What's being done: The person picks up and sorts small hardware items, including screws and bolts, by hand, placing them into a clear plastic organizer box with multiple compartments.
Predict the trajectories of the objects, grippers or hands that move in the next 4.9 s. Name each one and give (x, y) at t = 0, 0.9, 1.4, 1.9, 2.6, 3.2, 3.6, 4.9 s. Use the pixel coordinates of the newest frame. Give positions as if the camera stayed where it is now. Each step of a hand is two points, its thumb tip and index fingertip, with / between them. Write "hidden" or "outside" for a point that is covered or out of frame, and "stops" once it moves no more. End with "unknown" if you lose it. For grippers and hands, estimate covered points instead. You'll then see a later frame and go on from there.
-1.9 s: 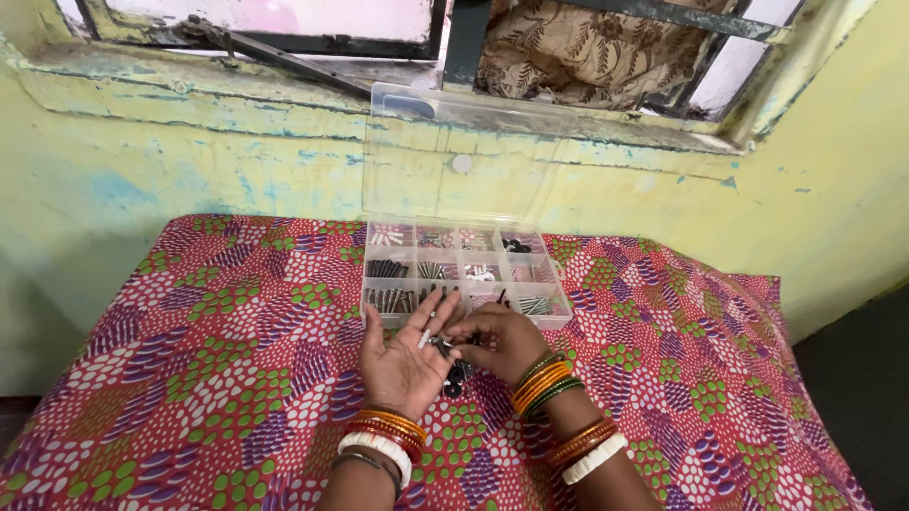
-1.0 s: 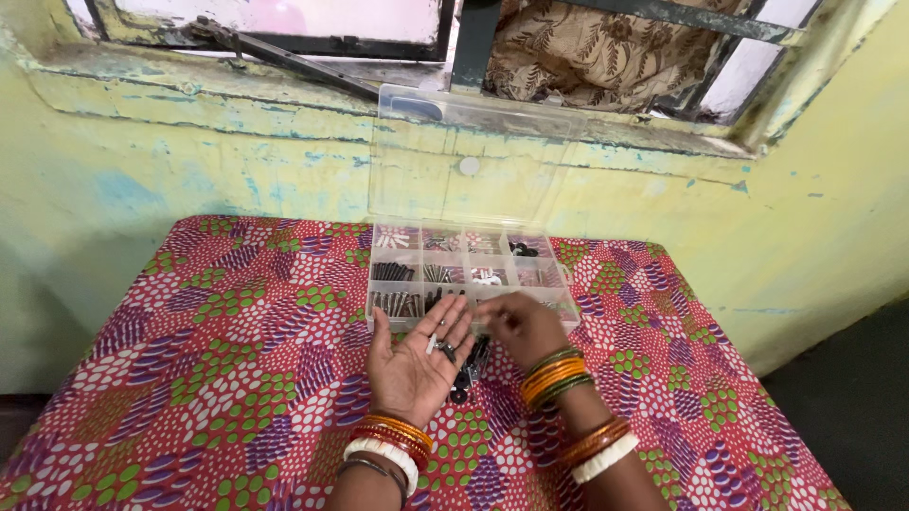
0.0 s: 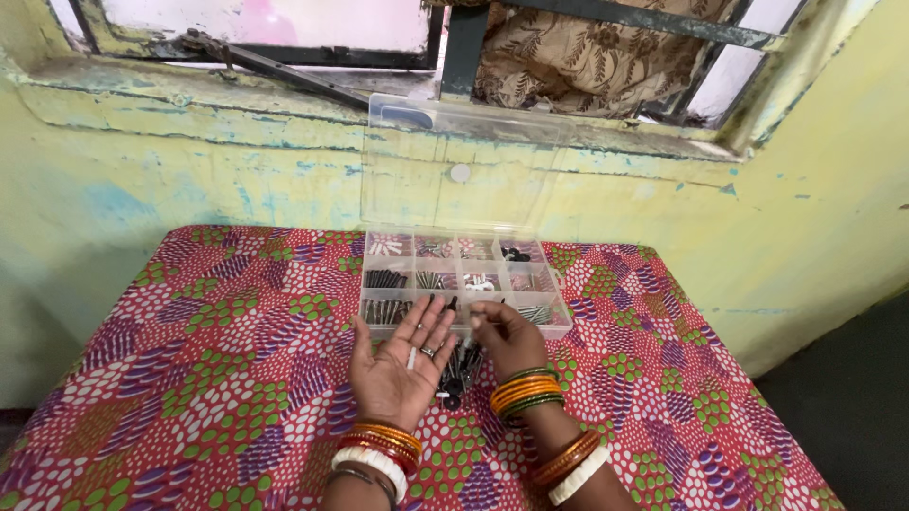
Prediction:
right hand: (475, 322)/(473, 310) (434, 361)/(429, 342) (475, 319)/(473, 315) (541, 297)/(544, 295) (496, 255)/(492, 247) (438, 329)/(440, 313) (449, 312)/(450, 309) (414, 372)/(413, 360)

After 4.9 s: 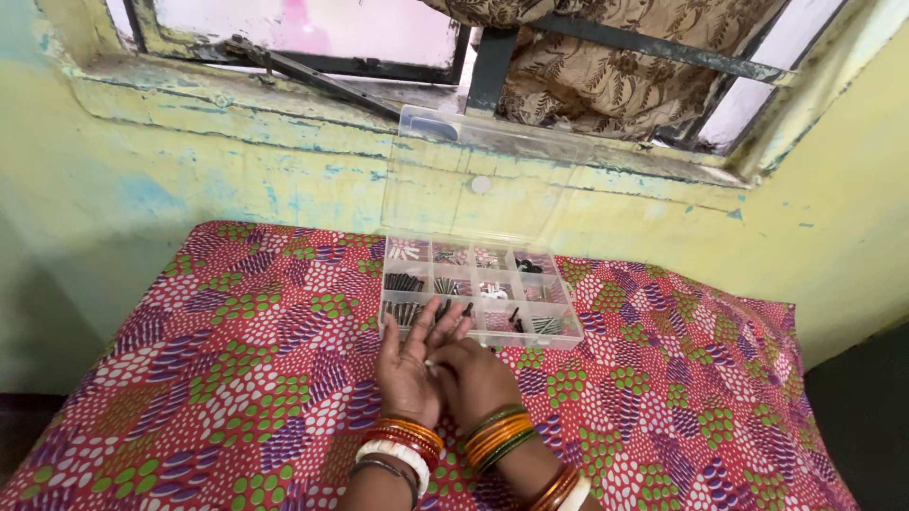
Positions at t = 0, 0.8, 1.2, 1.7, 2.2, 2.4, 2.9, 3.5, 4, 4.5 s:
left hand: (382, 316)/(440, 300) (372, 311)/(394, 306) (365, 315)/(394, 310) (351, 320)/(386, 317) (394, 314)/(424, 319) (412, 319)/(431, 331) (439, 328)/(437, 339) (447, 329)/(445, 341) (459, 338)/(460, 343) (439, 326)/(463, 328)
right hand: (434, 372)/(434, 360) (467, 288)/(469, 284) (434, 243)/(436, 242) (480, 376)/(481, 346) (485, 373)/(478, 345) (490, 368)/(477, 349) (486, 368)/(474, 339) (484, 365)/(476, 346) (499, 357)/(489, 343) (498, 360)/(492, 339)

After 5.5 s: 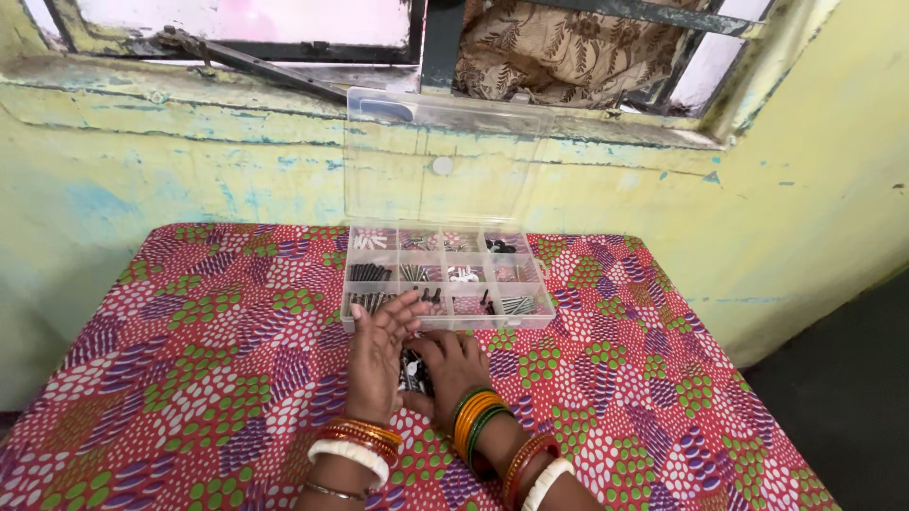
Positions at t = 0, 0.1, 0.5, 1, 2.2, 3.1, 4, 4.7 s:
pile of mixed screws and bolts: (413, 372) (415, 367) (420, 356) (441, 368) (435, 355) hidden (431, 366) (431, 366)
handful of mixed hardware with a long bolt: hidden hidden hidden hidden hidden (430, 361) (385, 337) (437, 358)
left hand: (350, 307)/(416, 296) (358, 306)/(418, 298) (375, 310)/(434, 305) (383, 314)/(437, 306) (415, 318)/(435, 315) (425, 339)/(455, 345) (341, 310)/(392, 293) (401, 325)/(450, 314)
right hand: (406, 402)/(412, 342) (409, 390)/(415, 343) (430, 356)/(425, 332) (452, 419)/(452, 333) (446, 346)/(457, 343) (456, 350)/(453, 349) (458, 373)/(455, 362) (491, 319)/(484, 308)

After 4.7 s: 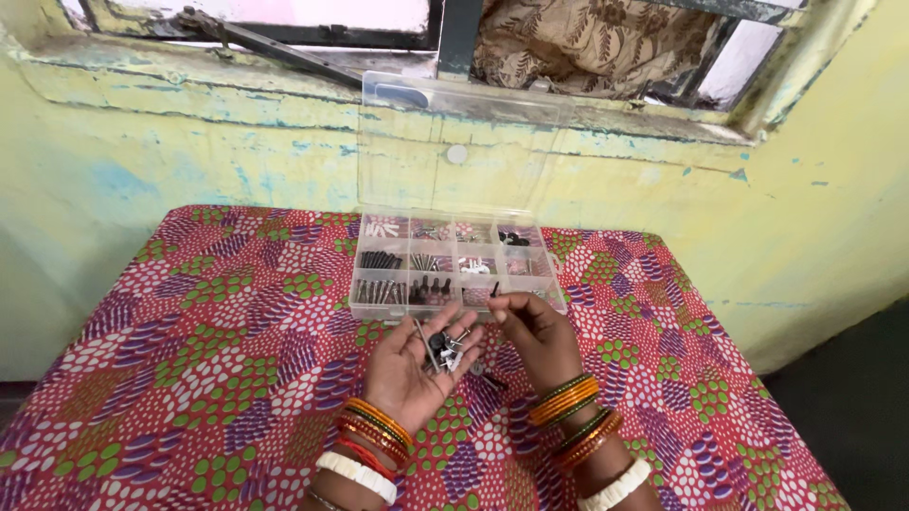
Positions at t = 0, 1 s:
left hand: (408, 315)/(458, 307) (377, 299)/(454, 300)
right hand: (500, 314)/(494, 302) (462, 335)/(460, 322)

